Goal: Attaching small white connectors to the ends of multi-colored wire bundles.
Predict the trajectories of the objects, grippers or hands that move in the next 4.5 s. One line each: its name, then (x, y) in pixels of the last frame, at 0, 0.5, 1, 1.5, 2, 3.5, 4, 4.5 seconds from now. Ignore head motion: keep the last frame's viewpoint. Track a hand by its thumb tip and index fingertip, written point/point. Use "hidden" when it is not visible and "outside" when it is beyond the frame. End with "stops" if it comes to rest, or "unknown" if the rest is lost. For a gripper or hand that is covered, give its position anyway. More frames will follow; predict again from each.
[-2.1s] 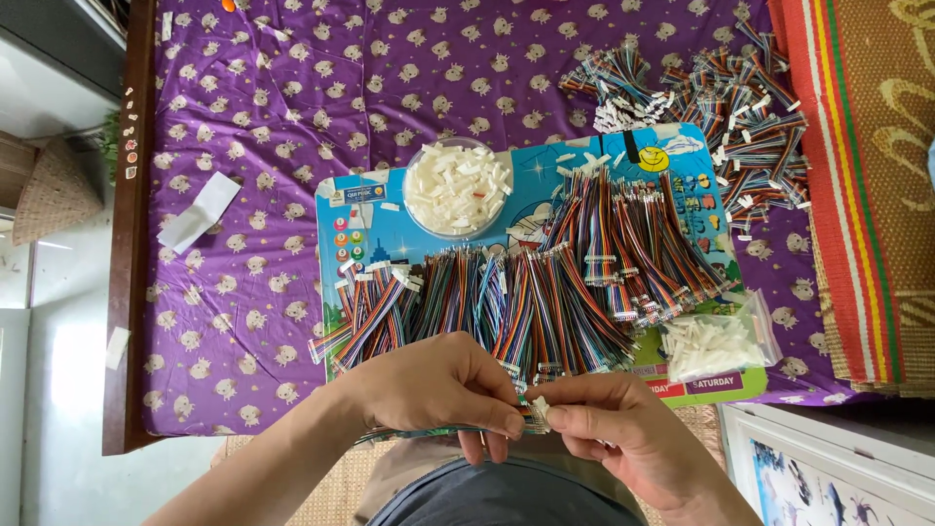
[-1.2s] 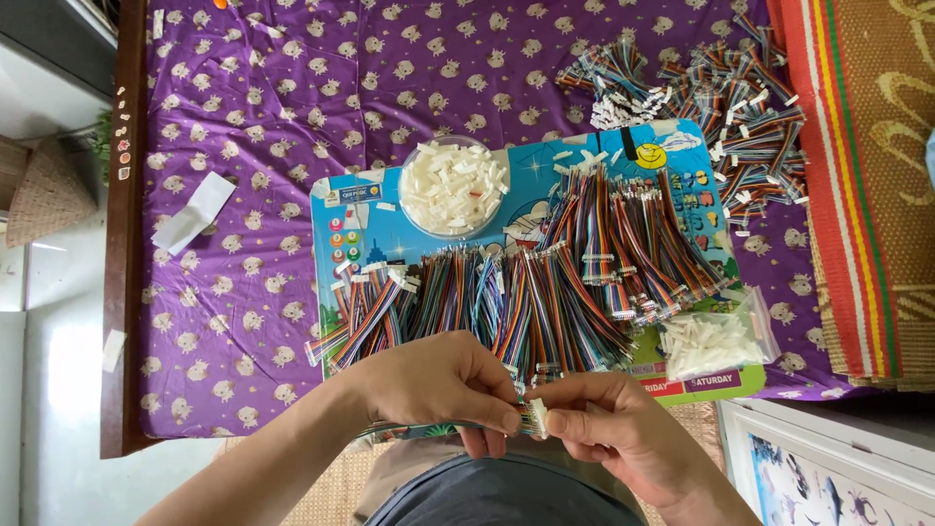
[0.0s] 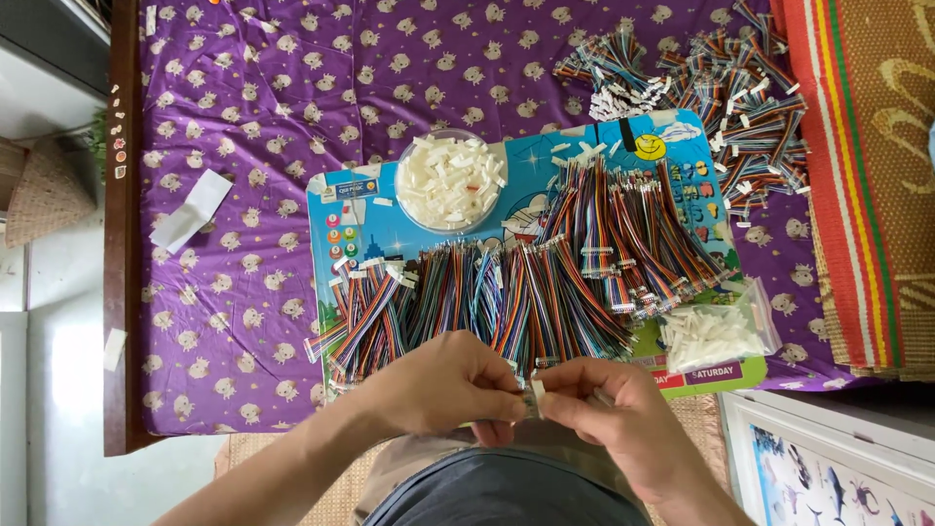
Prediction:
multi-colored wire bundle: (437, 429) (437, 430) (435, 451) (437, 451) (443, 435) (505, 403) (514, 394) (502, 377)
small white connector: (538, 393) (534, 390) (535, 397) (538, 398) (538, 395) (531, 384) (534, 379) (527, 376)
left hand: (526, 413)/(514, 434) (516, 386)/(498, 416) (508, 403)/(471, 426) (507, 400)/(467, 416) (521, 396)/(491, 421) (512, 385)/(497, 407) (518, 383)/(497, 406) (510, 383)/(479, 400)
right hand: (538, 404)/(531, 388) (540, 397)/(529, 384) (539, 407)/(527, 396) (540, 409)/(531, 398) (543, 405)/(530, 390) (528, 392)/(524, 384) (531, 392)/(531, 386) (527, 384)/(523, 376)

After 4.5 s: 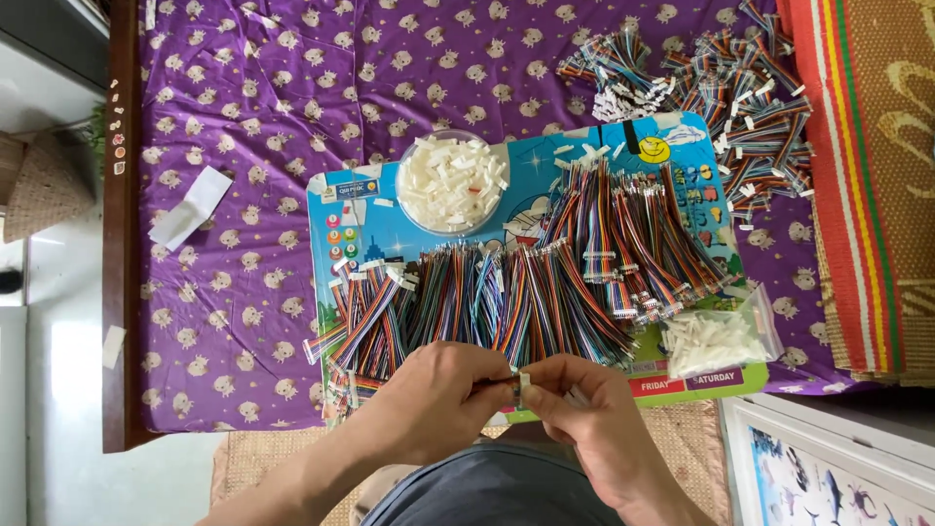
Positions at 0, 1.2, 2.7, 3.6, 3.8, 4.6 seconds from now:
multi-colored wire bundle: hidden hidden (529, 321) (502, 347) (499, 416) (482, 411)
left hand: (507, 391)/(476, 407) (447, 323)/(439, 287) (539, 364)/(546, 368) (489, 279)/(506, 287) (559, 365)/(546, 389) (539, 363)/(549, 375)
right hand: (525, 391)/(521, 383) (599, 345)/(617, 334) (547, 376)/(552, 409) (531, 419)/(523, 416) (583, 335)/(557, 363) (545, 339)/(526, 337)

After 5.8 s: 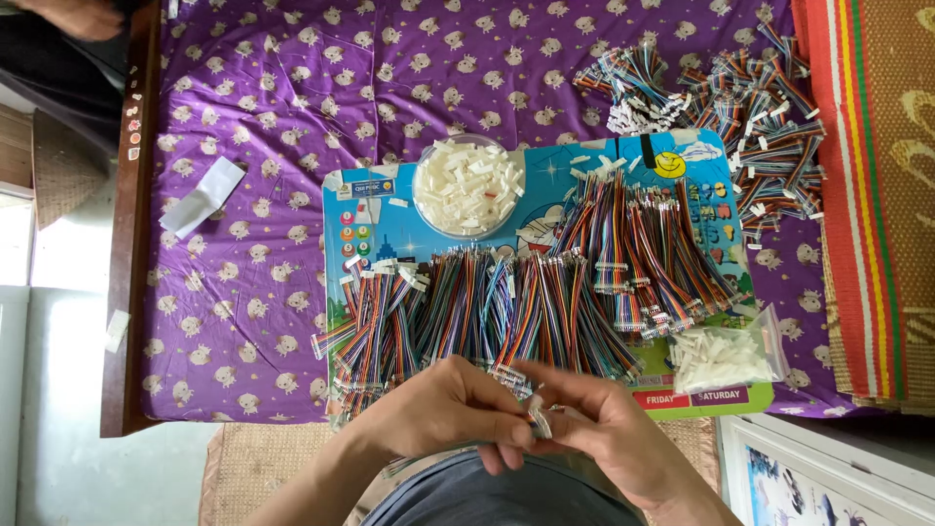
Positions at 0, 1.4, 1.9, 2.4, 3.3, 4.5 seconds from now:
multi-colored wire bundle: (438, 454) (436, 431) (443, 435) (498, 417) hidden hidden
small white connector: (536, 408) (530, 412) (517, 408) (514, 414) hidden hidden
left hand: (530, 433)/(533, 445) (514, 432)/(507, 445) (514, 425)/(503, 442) (497, 427)/(478, 457) (419, 288)/(402, 246) (531, 331)/(541, 352)
right hand: (531, 417)/(510, 367) (537, 416)/(526, 404) (511, 416)/(511, 414) (511, 424)/(506, 414) (556, 381)/(582, 376) (533, 432)/(516, 461)

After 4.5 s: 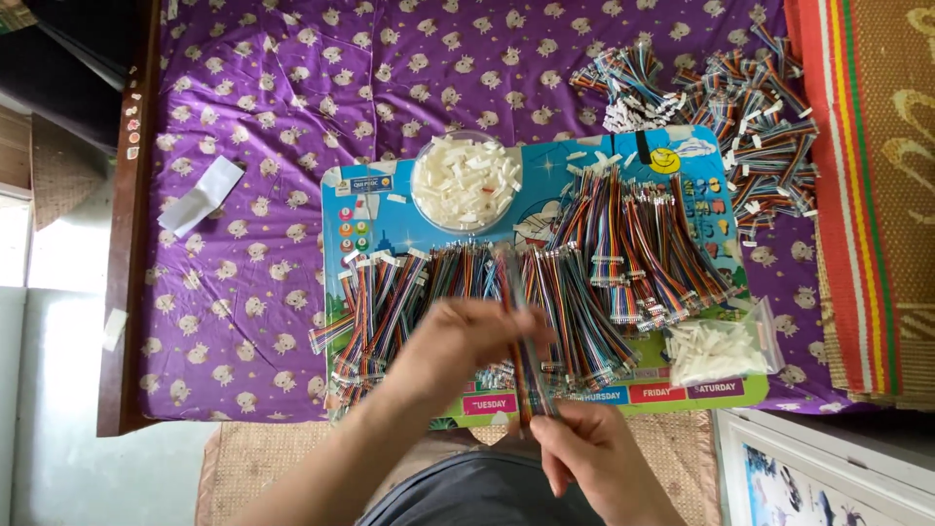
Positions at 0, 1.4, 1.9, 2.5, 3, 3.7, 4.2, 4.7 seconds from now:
multi-colored wire bundle: (523, 348) (486, 415) (485, 418) (457, 440) (451, 439) (440, 414) (439, 420) (439, 424)
small white connector: hidden hidden hidden (547, 369) (528, 380) (543, 397) (540, 400) (537, 405)
left hand: (531, 318)/(541, 338) (544, 376)/(540, 394) (538, 368)/(548, 380) (527, 393)/(532, 406) (523, 398)/(531, 410) (521, 407)/(518, 423) (520, 418)/(514, 432) (519, 422)/(509, 440)
right hand: (533, 420)/(516, 449) (550, 338)/(557, 365) (548, 347)/(533, 349) (549, 376)/(533, 343) (539, 386)/(530, 366) (550, 396)/(533, 383) (549, 407)/(530, 392) (548, 412)/(533, 396)

